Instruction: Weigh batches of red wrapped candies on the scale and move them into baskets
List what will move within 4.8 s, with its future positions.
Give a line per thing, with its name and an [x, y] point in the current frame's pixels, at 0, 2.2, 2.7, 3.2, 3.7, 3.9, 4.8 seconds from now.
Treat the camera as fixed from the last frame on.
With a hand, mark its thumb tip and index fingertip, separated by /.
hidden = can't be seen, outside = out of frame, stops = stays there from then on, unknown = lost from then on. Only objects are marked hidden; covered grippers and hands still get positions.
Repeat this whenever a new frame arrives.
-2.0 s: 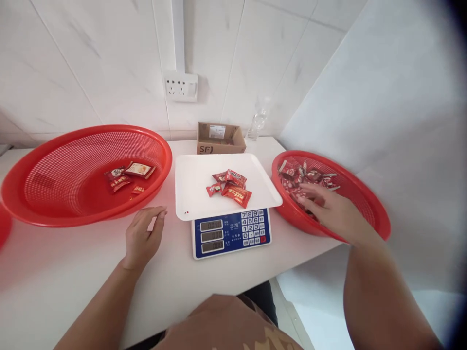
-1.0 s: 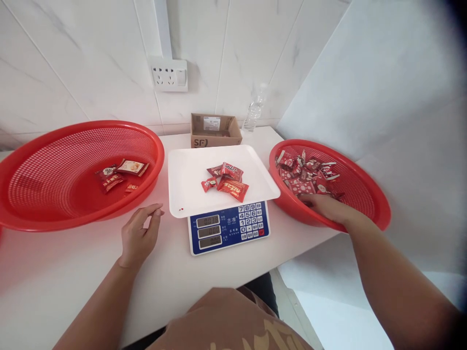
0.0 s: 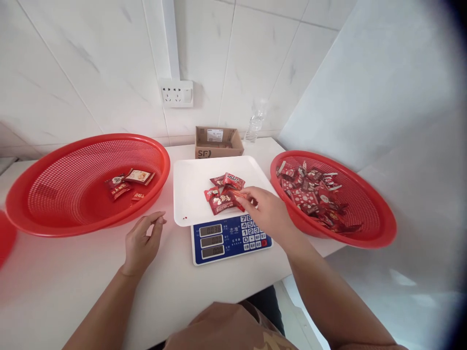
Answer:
right hand: [238, 197]/[237, 197] [295, 202]/[297, 204] [312, 175]/[306, 173] [302, 184]/[304, 174] [304, 184]/[300, 189] [304, 186]/[302, 192] [301, 186]/[295, 188]

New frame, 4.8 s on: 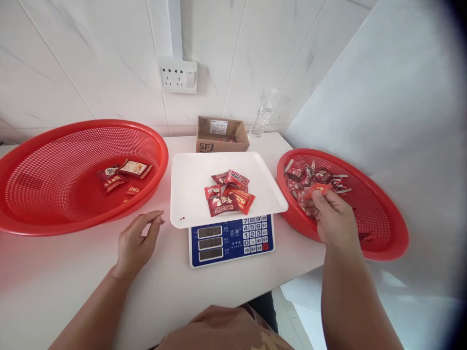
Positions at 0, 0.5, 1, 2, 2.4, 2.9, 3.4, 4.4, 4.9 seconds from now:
small orange-red candy: [319, 190] [300, 186] [233, 188] [233, 188] [233, 188] [233, 188] [233, 188] [233, 188] hidden
left hand: [157, 219]/[161, 213] [158, 219]/[162, 213] [156, 220]/[160, 213] [156, 220]/[161, 214] [156, 220]/[161, 215] [157, 221]/[162, 215] [155, 221]/[160, 215] [148, 218]/[147, 205] [253, 221]/[253, 187]
right hand: [312, 190]/[304, 192] [297, 192]/[293, 188] [258, 187]/[247, 179] [295, 204]/[292, 200] [296, 203]/[293, 200] [296, 204]/[292, 201] [224, 192]/[214, 190] [306, 205]/[295, 198] [305, 206]/[292, 199]

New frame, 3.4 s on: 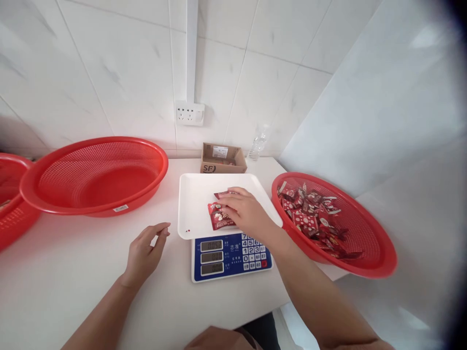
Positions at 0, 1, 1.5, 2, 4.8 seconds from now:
bunch of small red wrapped candies: [235, 204] [235, 204] [240, 209] [236, 200] [128, 172]
left hand: [165, 231]/[169, 226] [161, 227]/[161, 216] [252, 234]/[251, 205] [244, 213]/[242, 197] [160, 222]/[161, 218]
right hand: [226, 207]/[217, 205] [299, 222]/[290, 216] [298, 223]/[287, 217] [298, 223]/[287, 218] [282, 210]/[277, 209]

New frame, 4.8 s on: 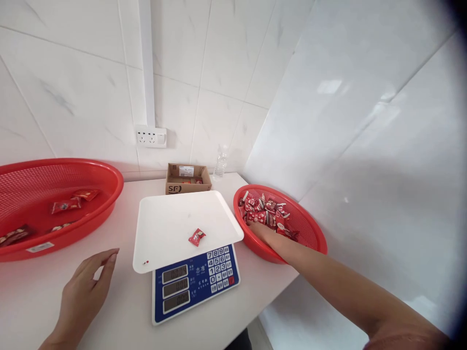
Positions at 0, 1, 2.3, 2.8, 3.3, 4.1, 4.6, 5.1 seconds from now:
bunch of red snack packets: hidden [218, 209] [189, 228] stops
orange-red candy with yellow lettering: hidden hidden [210, 207] [208, 217] [219, 225] [263, 229] [261, 222] [217, 234]
right hand: [243, 223]/[240, 223] [224, 198]/[225, 190] [200, 207]/[202, 208] [203, 211]/[202, 214] [215, 217]/[210, 210] [259, 232]/[257, 226] [254, 226]/[252, 217] [245, 223]/[240, 213]

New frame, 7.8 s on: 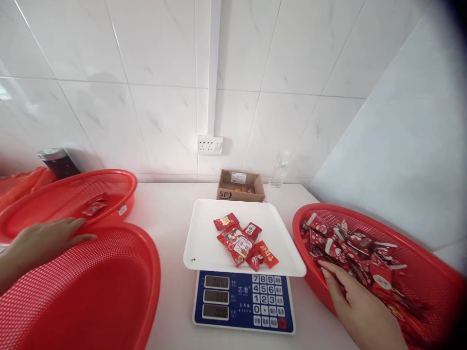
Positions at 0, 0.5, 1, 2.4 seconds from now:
bunch of red snack packets: [235, 239] [235, 239] [235, 239] [160, 205]

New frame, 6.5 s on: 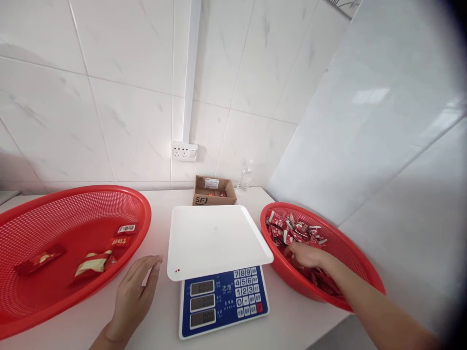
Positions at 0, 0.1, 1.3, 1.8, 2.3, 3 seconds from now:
pair of orange and dark red candies: hidden [292, 241] [223, 239] stops
right hand: [297, 263]/[292, 264] [292, 246]/[289, 247] [274, 256]/[271, 242] unknown

